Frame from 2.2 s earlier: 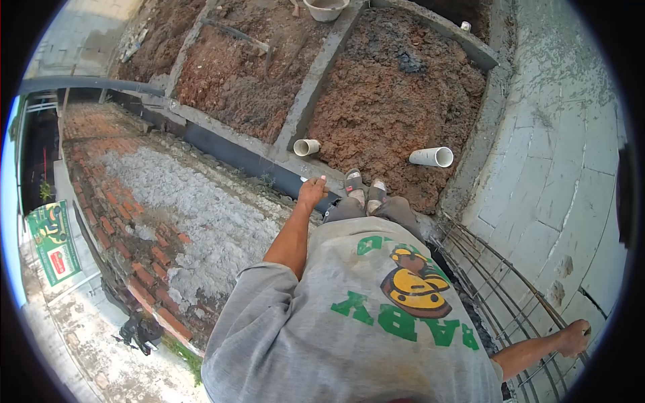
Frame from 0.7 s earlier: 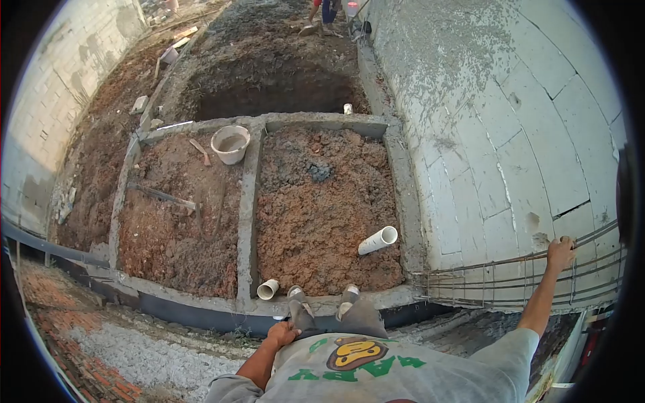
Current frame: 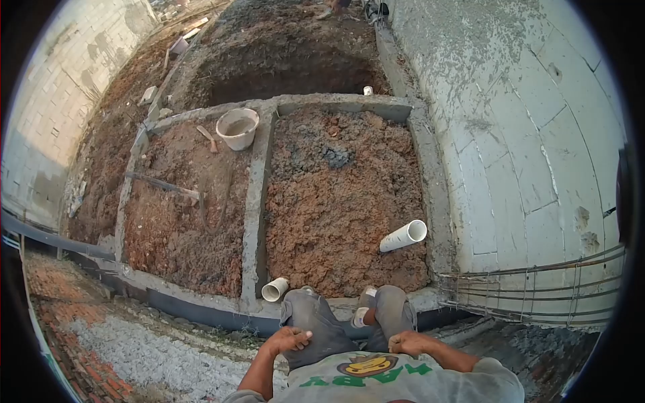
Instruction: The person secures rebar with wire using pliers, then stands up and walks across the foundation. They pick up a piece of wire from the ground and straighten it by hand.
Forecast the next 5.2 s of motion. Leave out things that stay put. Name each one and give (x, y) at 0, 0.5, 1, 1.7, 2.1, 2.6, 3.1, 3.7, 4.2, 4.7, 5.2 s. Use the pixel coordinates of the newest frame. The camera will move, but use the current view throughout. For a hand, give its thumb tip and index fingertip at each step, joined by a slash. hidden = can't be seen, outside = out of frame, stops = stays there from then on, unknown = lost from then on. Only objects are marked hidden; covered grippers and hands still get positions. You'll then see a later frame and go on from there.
tangled bundle of thin tie wire: hidden hidden hidden (220, 267) (283, 215) (335, 203) (349, 217) (351, 215) (346, 214) (355, 205) (364, 202)
left hand: (310, 333)/(307, 342) (227, 295)/(227, 297) (238, 292)/(226, 290) (221, 271)/(213, 267) (282, 212)/(284, 203) (333, 201)/(336, 192) (350, 219)/(352, 213) (348, 219)/(347, 217) (341, 211)/(341, 208) (335, 219)/(327, 215) (326, 216)/(316, 211)
right hand: (390, 349)/(390, 349) (390, 233)/(391, 233) (363, 249)/(365, 246) (345, 243)/(348, 239) (346, 229)/(346, 225) (348, 214)/(348, 206) (349, 212)/(346, 207) (353, 209)/(357, 210) (348, 227)/(349, 207) (373, 212)/(376, 204) (392, 205)/(395, 204)

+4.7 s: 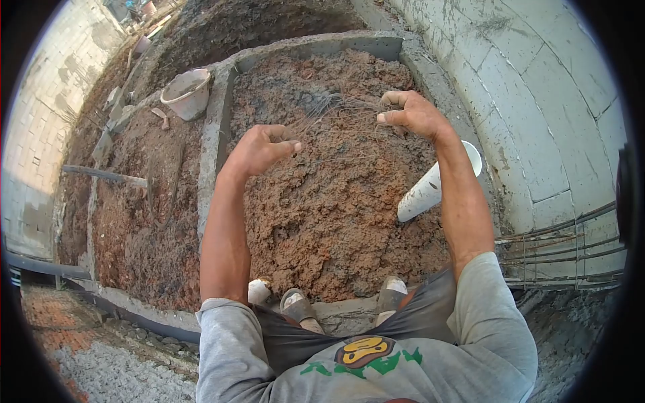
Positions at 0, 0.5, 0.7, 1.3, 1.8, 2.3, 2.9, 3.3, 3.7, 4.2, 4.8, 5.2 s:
tangled bundle of thin tie wire: (338, 113) (355, 102) (372, 107) (437, 111) (430, 102) (411, 86) (424, 102) (454, 85) (447, 94) (443, 97) (526, 109) (524, 163)
single length of thin tie wire: hidden hidden hidden hidden hidden hidden hidden (294, 135) (307, 129) (313, 140) (225, 153) (207, 162)
left hand: (300, 146)/(287, 146) (286, 149)/(269, 147) (289, 148)/(278, 148) (322, 143)/(325, 150) (295, 130)/(290, 138) (294, 122)/(295, 125) (292, 137)/(286, 136) (326, 148)/(305, 146) (326, 141)/(319, 130) (325, 151)/(323, 146) (232, 159)/(230, 158) (215, 163)/(215, 165)
right hand: (379, 120)/(381, 110) (415, 96)/(419, 98) (423, 105)/(428, 108) (484, 124)/(482, 115) (471, 119)/(473, 107) (450, 109)/(451, 107) (461, 114)/(463, 108) (482, 101)/(483, 94) (484, 107)/(486, 105) (480, 104)/(483, 103) (556, 126)/(557, 131) (531, 189)/(528, 194)

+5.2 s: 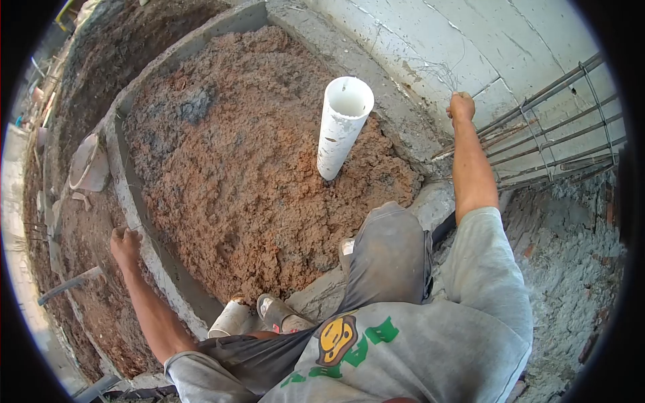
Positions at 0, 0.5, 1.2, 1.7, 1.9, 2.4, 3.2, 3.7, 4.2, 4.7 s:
tangled bundle of thin tie wire: (433, 69) (416, 120) hidden hidden hidden hidden hidden hidden hidden hidden
single length of thin tie wire: (121, 232) (120, 223) (167, 152) (166, 164) (166, 177) (177, 176) (171, 157) (185, 159) (202, 159) (211, 172)
left hand: (127, 228)/(129, 229) (123, 216)/(126, 217) (148, 149)/(150, 146) (145, 174)/(145, 168) (118, 187)/(117, 179) (113, 191)/(116, 184) (155, 159)/(160, 151) (159, 160)/(172, 163) (185, 165)/(189, 166) (207, 183)/(198, 174)
right hand: (454, 92)/(452, 98) (429, 135)/(435, 133) (175, 155)/(205, 155) (199, 183)/(212, 191) (234, 193)/(248, 193) (289, 158)/(298, 157) (183, 173)/(194, 172) (199, 152)/(204, 148) (213, 152)/(217, 148) (217, 169)/(221, 163)

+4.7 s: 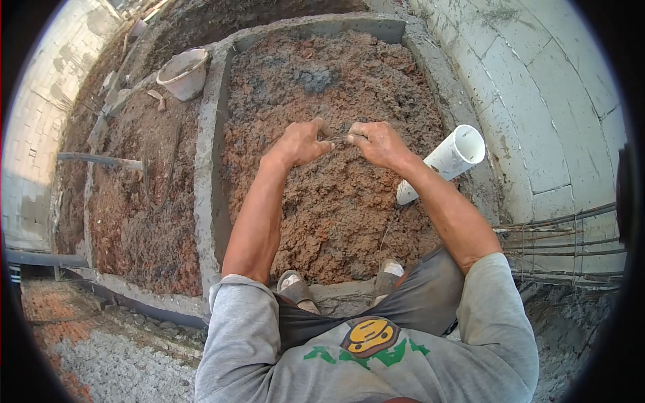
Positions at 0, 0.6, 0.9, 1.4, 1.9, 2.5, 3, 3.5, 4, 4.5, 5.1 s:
single length of thin tie wire: (341, 139) (334, 127) (329, 127) (323, 121) (342, 119) (331, 125) (326, 129) (299, 143) (288, 122) (295, 134) (304, 133)
left hand: (333, 146)/(324, 134) (322, 136)/(315, 136) (328, 136)/(318, 134) (304, 100)/(304, 115) (343, 123)/(328, 127) (324, 132)/(312, 133) (318, 131)/(317, 134) (280, 151)/(287, 141) (261, 124)/(252, 119) (275, 102)/(282, 118) (272, 97)/(282, 102)
right hand: (350, 139)/(352, 137) (360, 139)/(351, 129) (345, 135)/(328, 116) (353, 125)/(344, 120) (350, 125)/(348, 122) (345, 120)/(343, 116) (337, 128)/(340, 124) (310, 146)/(306, 153) (315, 134)/(313, 138) (312, 142)/(312, 138) (324, 143)/(324, 149)

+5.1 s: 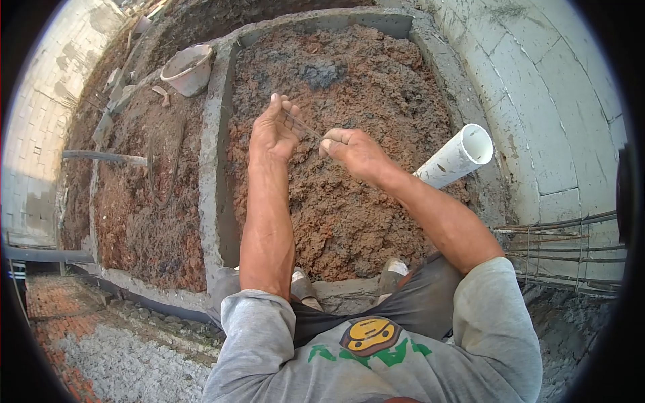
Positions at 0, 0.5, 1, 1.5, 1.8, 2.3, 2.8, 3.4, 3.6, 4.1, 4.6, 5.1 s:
single length of thin tie wire: (307, 131) (309, 129) (291, 153) (290, 176) (281, 159) (291, 185) (310, 135) (295, 132) (308, 143) (287, 159) (254, 170) (265, 157)
left hand: (274, 94)/(285, 99) (257, 103)/(267, 105) (248, 110)/(261, 108) (233, 123)/(247, 118) (225, 127)/(237, 123) (238, 114)/(254, 113) (261, 105)/(277, 108) (237, 117)/(253, 115) (246, 111)/(264, 110) (218, 127)/(231, 126) (171, 161)/(181, 154) (202, 140)/(214, 132)
right hand: (327, 142)/(328, 148) (337, 140)/(336, 130) (301, 173)/(301, 182) (299, 191)/(307, 192) (287, 173)/(295, 168) (299, 206)/(312, 207) (333, 129)/(338, 139) (311, 130)/(316, 132) (326, 137)/(331, 138) (317, 151)/(318, 171) (287, 181)/(294, 172) (285, 165)/(288, 162)

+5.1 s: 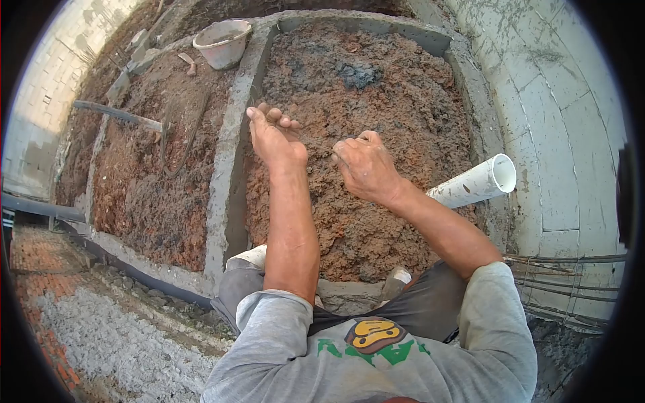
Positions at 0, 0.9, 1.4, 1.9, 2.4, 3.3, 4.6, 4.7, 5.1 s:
single length of thin tie wire: (319, 144) (318, 154) (316, 173) (335, 129) (327, 143) (310, 148) (314, 147) (322, 136) (330, 151)
left hand: (250, 111)/(264, 106) (259, 106)/(277, 105) (257, 105)/(273, 105) (264, 103)/(280, 102) (228, 113)/(244, 109) (241, 102)/(259, 99) (259, 101)/(278, 95) (255, 100)/(271, 95) (269, 90)/(278, 85)
right hand: (339, 156)/(342, 154) (326, 163)/(332, 178) (324, 184)/(335, 196) (356, 120)/(360, 122) (360, 166)/(357, 180) (322, 163)/(326, 154) (338, 180)/(342, 178) (346, 160)/(350, 157) (352, 159)/(353, 169)

